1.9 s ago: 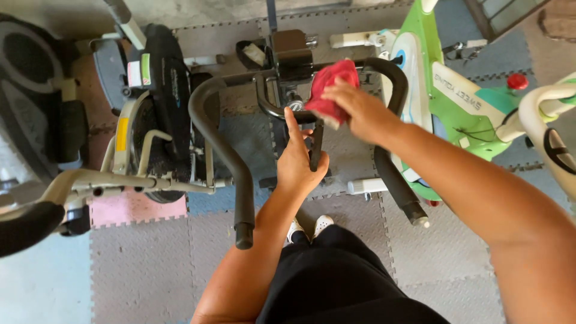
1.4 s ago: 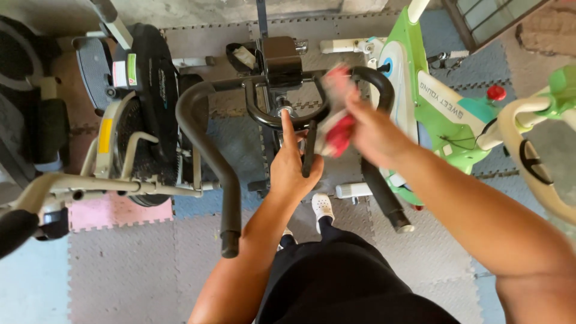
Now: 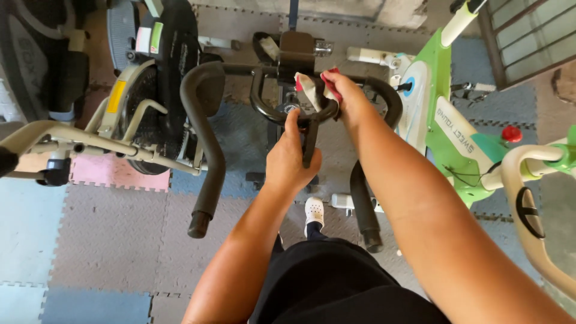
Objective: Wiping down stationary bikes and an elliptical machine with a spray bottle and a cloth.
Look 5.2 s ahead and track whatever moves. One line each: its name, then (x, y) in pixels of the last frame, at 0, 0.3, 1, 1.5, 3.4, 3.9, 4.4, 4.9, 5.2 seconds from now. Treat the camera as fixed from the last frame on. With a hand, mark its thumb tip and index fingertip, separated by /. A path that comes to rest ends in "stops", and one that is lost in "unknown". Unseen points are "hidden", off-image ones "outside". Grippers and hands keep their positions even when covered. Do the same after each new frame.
red and white cloth: (319, 88) (342, 120) (286, 75) (297, 73) (278, 47) (278, 47) (276, 60) (284, 63) (251, 54)
white spray bottle with black trigger: (308, 146) (311, 144) (298, 141) (297, 141) hidden hidden hidden (339, 56) (334, 51)
left hand: (315, 151)/(295, 109) (315, 152)/(296, 111) (305, 149)/(275, 101) (303, 148)/(279, 103) unknown
right hand: (323, 73)/(320, 80) (335, 108)/(339, 118) (294, 87)/(297, 73) (307, 77)/(310, 63) unknown

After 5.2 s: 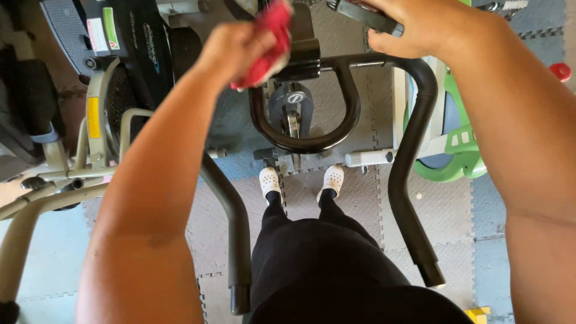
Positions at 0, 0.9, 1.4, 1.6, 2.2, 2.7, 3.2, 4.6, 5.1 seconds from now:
red and white cloth: (268, 47) (287, 10) (298, 21) (304, 13) (309, 19) (293, 21) (293, 23) (245, 5) (262, 84)
white spray bottle with black trigger: (369, 16) (335, 1) (336, 28) (334, 27) (340, 30) (339, 29) (344, 29) (344, 29) (363, 20)
left hand: (275, 38)/(266, 28) (283, 4)/outside (290, 44)/(299, 11) (301, 35)/(302, 9) (315, 39)/(305, 10) (301, 48)/(283, 8) (300, 34)/(283, 26) outside/(254, 1) (279, 69)/(266, 58)
right hand: (371, 40)/(356, 0) (335, 23)/outside (324, 37)/(330, 6) (324, 31)/(329, 2) (329, 34)/(336, 3) (330, 35)/(335, 2) (335, 35)/outside (335, 34)/(341, 2) (355, 10)/outside

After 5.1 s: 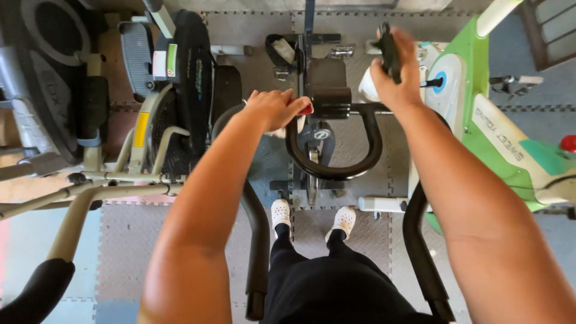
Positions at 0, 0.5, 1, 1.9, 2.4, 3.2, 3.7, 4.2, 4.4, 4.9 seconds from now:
red and white cloth: (290, 115) (288, 123) (262, 104) (239, 87) (273, 142) (291, 126) (296, 131) (299, 132) (294, 122) (296, 132)
white spray bottle with black trigger: (382, 68) (360, 113) (344, 107) (341, 115) (376, 116) (330, 105) (345, 103) (372, 98) stops
left hand: (304, 104)/(292, 94) (302, 130)/(292, 126) (292, 117)/(292, 111) (254, 86)/(250, 86) (268, 121)/(279, 120) (300, 134)/(303, 120) (301, 135)/(304, 125) (301, 113)/(303, 115) (298, 97)/(307, 106) (304, 110)/(305, 117)
right hand: (375, 60)/(379, 37) (351, 122)/(331, 84) (333, 114)/(324, 77) (335, 122)/(315, 90) (324, 143)/(305, 124) (318, 119)/(305, 85) (328, 117)/(317, 86) (330, 121)/(319, 93) (326, 119)/(318, 93) (327, 121)/(317, 98)

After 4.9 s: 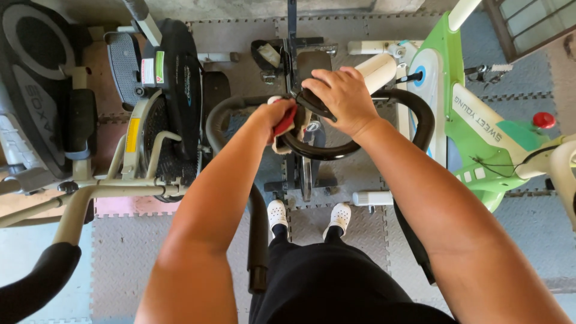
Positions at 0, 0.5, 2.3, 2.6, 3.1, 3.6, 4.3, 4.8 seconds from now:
red and white cloth: (288, 124) (284, 129) (243, 99) (261, 107) (266, 122) (270, 96) (259, 101) (282, 115)
white spray bottle with black trigger: (356, 83) (354, 84) hidden (318, 120) (312, 131) (303, 198) (283, 166) (288, 168)
left hand: (295, 102)/(296, 110) (282, 99)/(288, 111) (265, 107)/(264, 89) (275, 110)/(271, 107) (275, 127)/(269, 113) (287, 102)/(281, 98) (262, 70)/(253, 91) (304, 100)/(287, 104)

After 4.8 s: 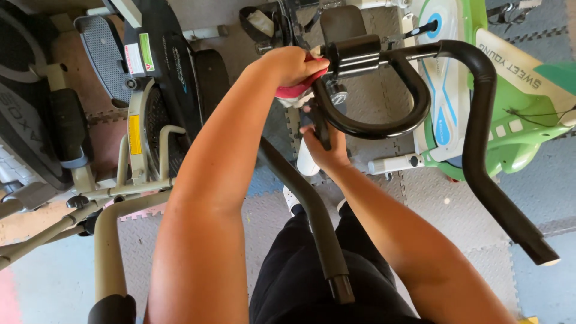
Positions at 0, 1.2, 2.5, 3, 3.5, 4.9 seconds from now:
red and white cloth: (299, 86) (291, 90) (229, 61) (275, 107) (274, 79) (310, 95)
white spray bottle with black trigger: (312, 146) (319, 147) (325, 155) (331, 156) (337, 161) (351, 157)
left hand: (324, 66)/(301, 74) (303, 95)/(296, 83) (229, 56)/(229, 59) (238, 104)/(256, 101) (252, 61)/(268, 46) (317, 83)/(307, 81)
right hand: (307, 131)/(310, 108) (310, 140)/(309, 118) (318, 149)/(314, 125) (324, 152)/(319, 130) (330, 159)/(320, 137) (338, 151)/(349, 118)

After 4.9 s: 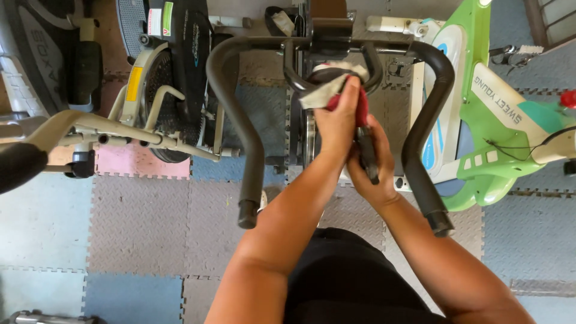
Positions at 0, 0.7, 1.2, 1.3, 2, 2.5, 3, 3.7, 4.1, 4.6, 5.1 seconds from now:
red and white cloth: (338, 92) (223, 82) (256, 52) (254, 51) (254, 45) (249, 61) (252, 101) (259, 55) (263, 56) (269, 59) (253, 88)
white spray bottle with black trigger: (365, 157) (308, 154) (296, 145) (292, 148) (298, 140) (293, 138) (295, 149) (298, 151) (295, 146) (294, 142) (298, 145)
left hand: (348, 81)/(338, 78) (169, 80)/(220, 72) (266, 62)/(256, 41) (266, 54)/(261, 35) (275, 45)/(275, 40) (270, 44)/(261, 57) (241, 76)/(254, 82) (261, 58)/(248, 43) (268, 61)/(258, 55) (261, 62)/(258, 58) (243, 70)/(258, 72)
right hand: (354, 150)/(371, 118) (304, 148)/(302, 118) (288, 144)/(286, 115) (284, 146)/(282, 116) (278, 139)/(288, 113) (275, 137)/(286, 111) (276, 140)/(283, 115) (281, 144)/(288, 119) stops

